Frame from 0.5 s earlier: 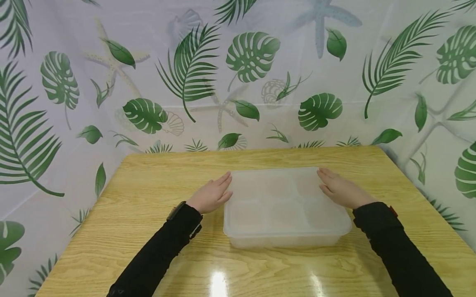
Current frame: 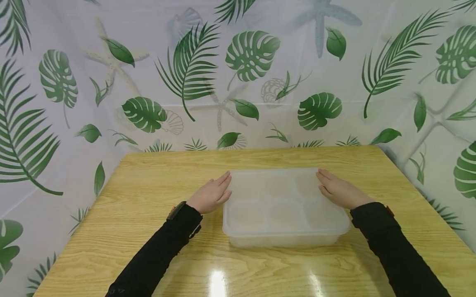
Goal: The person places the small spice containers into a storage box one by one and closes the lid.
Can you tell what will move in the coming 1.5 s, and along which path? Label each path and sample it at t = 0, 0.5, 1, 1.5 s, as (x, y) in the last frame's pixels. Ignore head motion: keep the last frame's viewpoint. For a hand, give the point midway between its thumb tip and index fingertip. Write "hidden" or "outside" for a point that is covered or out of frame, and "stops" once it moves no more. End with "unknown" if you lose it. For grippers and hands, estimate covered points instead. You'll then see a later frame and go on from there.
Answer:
left hand: (239, 181) (239, 185) (240, 216) (242, 221)
right hand: (318, 178) (321, 182) (333, 213) (334, 223)

